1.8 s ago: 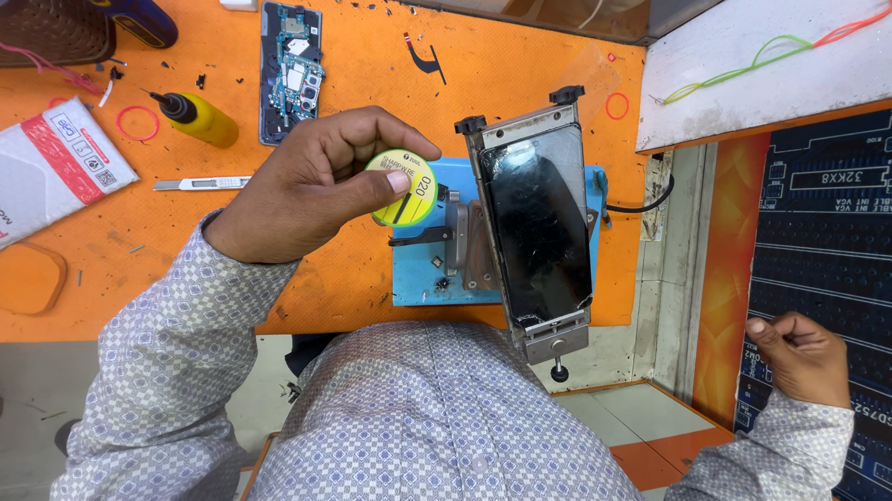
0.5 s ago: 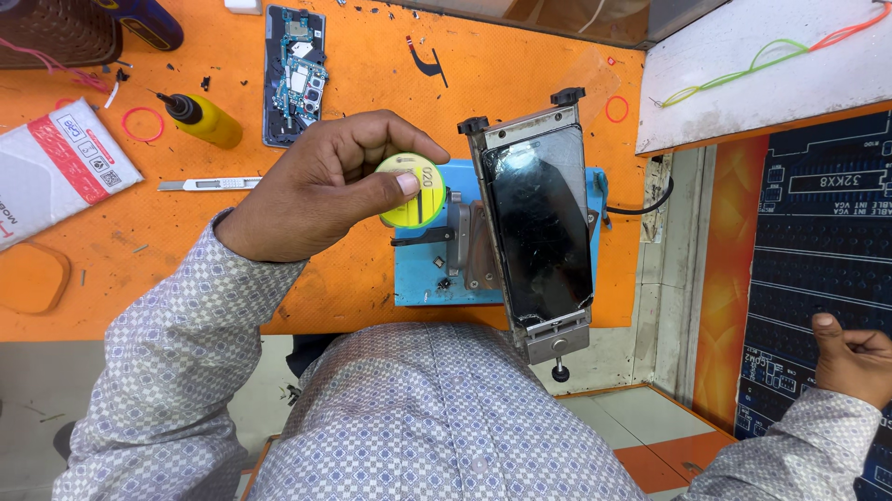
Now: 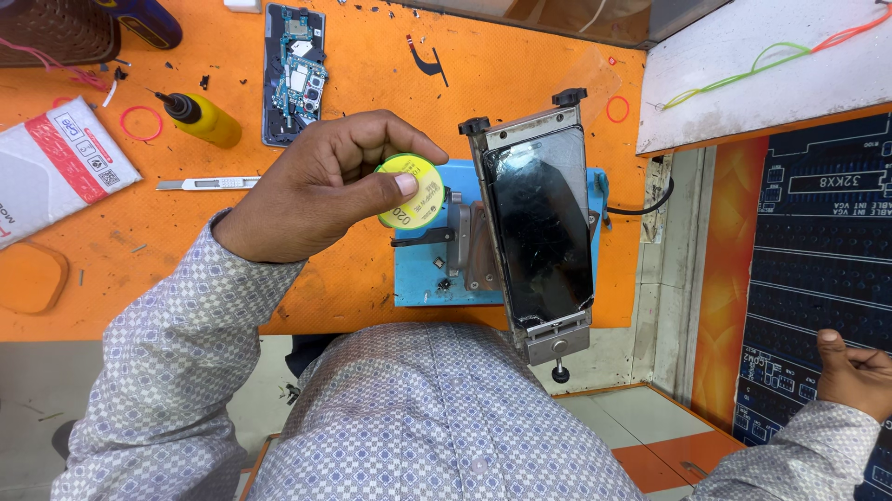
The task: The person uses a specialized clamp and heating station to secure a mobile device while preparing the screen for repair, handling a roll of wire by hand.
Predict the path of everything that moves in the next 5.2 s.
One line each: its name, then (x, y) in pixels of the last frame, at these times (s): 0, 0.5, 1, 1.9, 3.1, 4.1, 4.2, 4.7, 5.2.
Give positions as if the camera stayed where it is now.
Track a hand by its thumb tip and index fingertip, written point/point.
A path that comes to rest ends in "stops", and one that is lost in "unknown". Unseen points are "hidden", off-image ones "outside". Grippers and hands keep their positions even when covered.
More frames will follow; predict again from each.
yellow-green wire spool: (410, 191) (407, 191) (404, 192) (390, 189) (400, 193) (409, 194) stops
left hand: (413, 181)/(438, 162) (411, 182)/(436, 162) (409, 181)/(432, 163) (396, 180)/(420, 159) (405, 183)/(427, 164) (414, 184)/(439, 166) stops
right hand: (823, 333)/(828, 355) (830, 335)/(833, 354) (827, 330)/(832, 347) (663, 206)/(648, 222) (619, 183)/(648, 225) (642, 206)/(663, 247) (645, 209)/(665, 251) (658, 224)/(675, 266) (665, 239)/(683, 279)

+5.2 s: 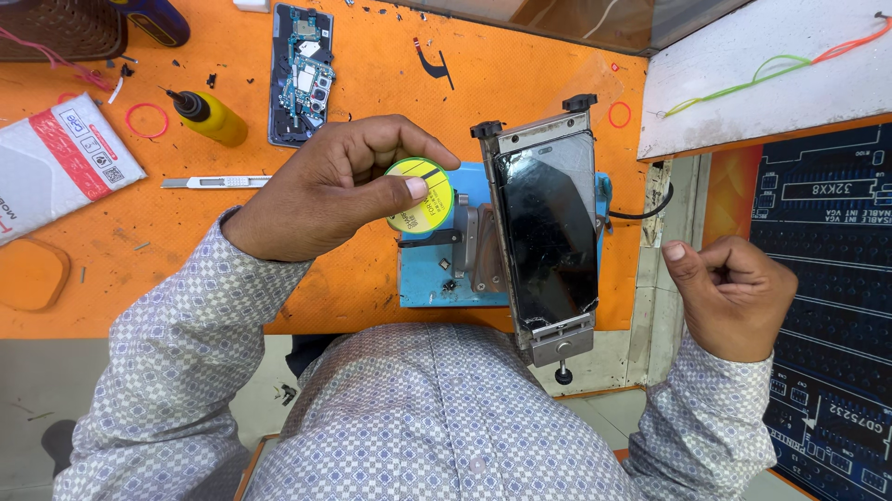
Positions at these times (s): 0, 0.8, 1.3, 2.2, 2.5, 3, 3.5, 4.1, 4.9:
left hand: (425, 187)/(450, 169) (425, 182)/(452, 165) (429, 181)/(454, 164) (432, 182)/(458, 168) (432, 186)/(459, 172) (436, 197)/(464, 183) (432, 196)/(462, 183) (431, 197)/(458, 182) (428, 190)/(457, 173)
right hand: (667, 244)/(685, 284) (665, 280)/(684, 314) (678, 286)/(698, 319) (716, 285)/(726, 320) (728, 282)/(735, 316) (732, 278)/(737, 309) (743, 286)/(747, 314) (759, 283)/(767, 319) (776, 282)/(783, 311)

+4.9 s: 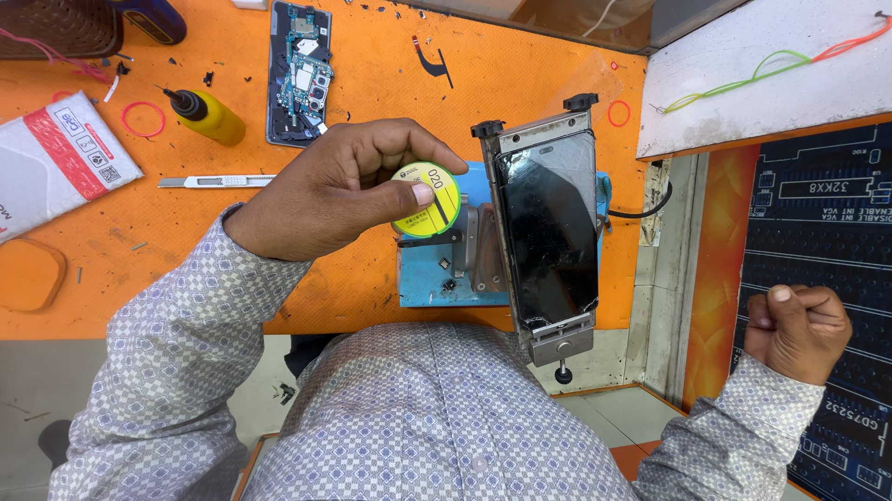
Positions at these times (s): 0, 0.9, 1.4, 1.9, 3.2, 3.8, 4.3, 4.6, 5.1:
right hand: (774, 282)/(781, 310) (780, 296)/(788, 326) (776, 301)/(785, 332) (780, 304)/(787, 333) (792, 299)/(797, 321) (803, 297)/(811, 318) (813, 296)/(820, 315) (824, 294)/(833, 312) (833, 293)/(843, 309)

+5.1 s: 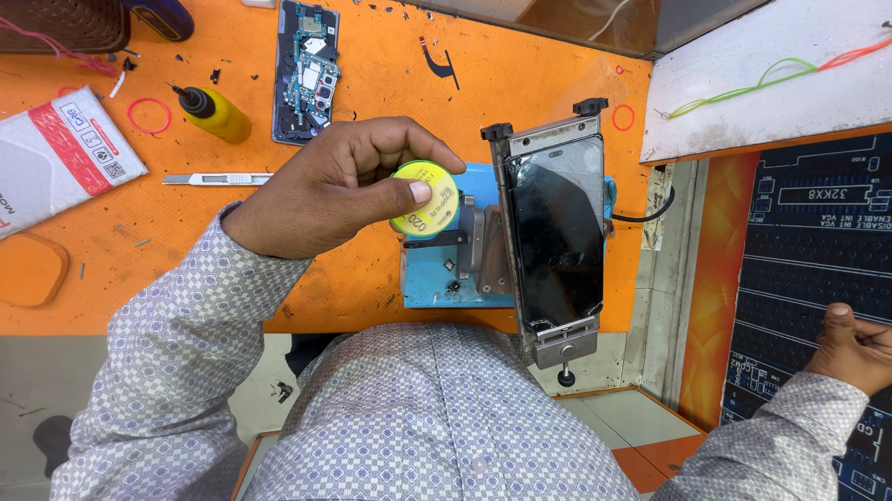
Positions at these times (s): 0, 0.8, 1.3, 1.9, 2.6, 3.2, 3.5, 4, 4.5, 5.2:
yellow-green wire spool: (424, 198) (422, 190) (437, 119) (402, 118) (404, 128) (432, 144) (502, 127) (516, 105) (509, 116) (510, 113)
metal clamp plate with phone screen: (555, 241) (555, 241) (555, 241) (555, 241) (555, 241) (584, 227) (607, 222) (576, 217) (574, 216) (558, 220)
left hand: (428, 189)/(455, 173) (429, 181)/(457, 162) (446, 109)/(472, 90) (417, 112)/(440, 91) (411, 122)/(435, 95) (438, 135)/(455, 105) (501, 108)/(519, 74) (518, 80)/(545, 74) (536, 138)/(532, 93) (524, 142)/(521, 99)
right hand: (831, 299)/(841, 315) (840, 290)/(856, 305) (712, 191)/(722, 198) (726, 192)/(736, 195) (690, 139)/(695, 144) (599, 352)/(570, 345) (497, 358)/(469, 345) (498, 317)/(511, 324) (443, 350)/(430, 312) (528, 285)/(543, 296)

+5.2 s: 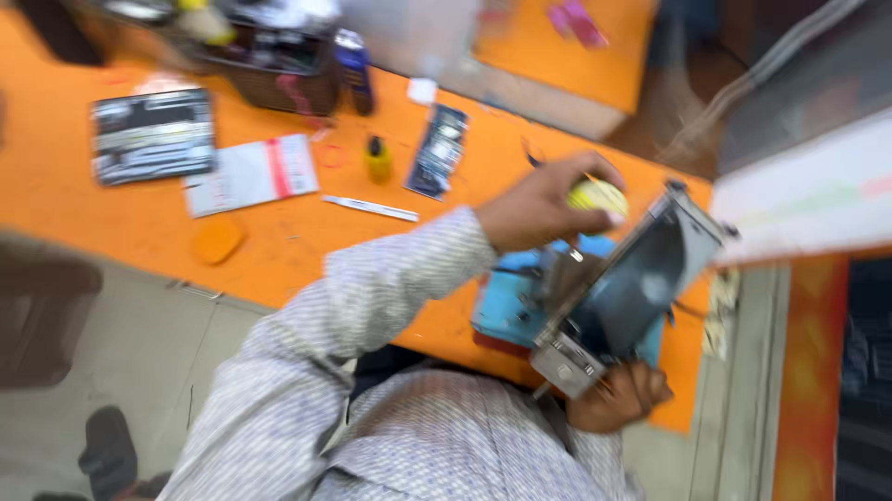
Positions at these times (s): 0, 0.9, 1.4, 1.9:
yellow-green wire spool: (596, 203) (552, 200) (580, 186) (611, 167)
left hand: (606, 224)/(606, 196) (577, 199)/(575, 176) (609, 208)/(601, 186) (638, 178)/(628, 167)
right hand: (588, 360)/(600, 374) (585, 345)/(609, 345) (634, 342)/(642, 326) (642, 341)/(642, 334)

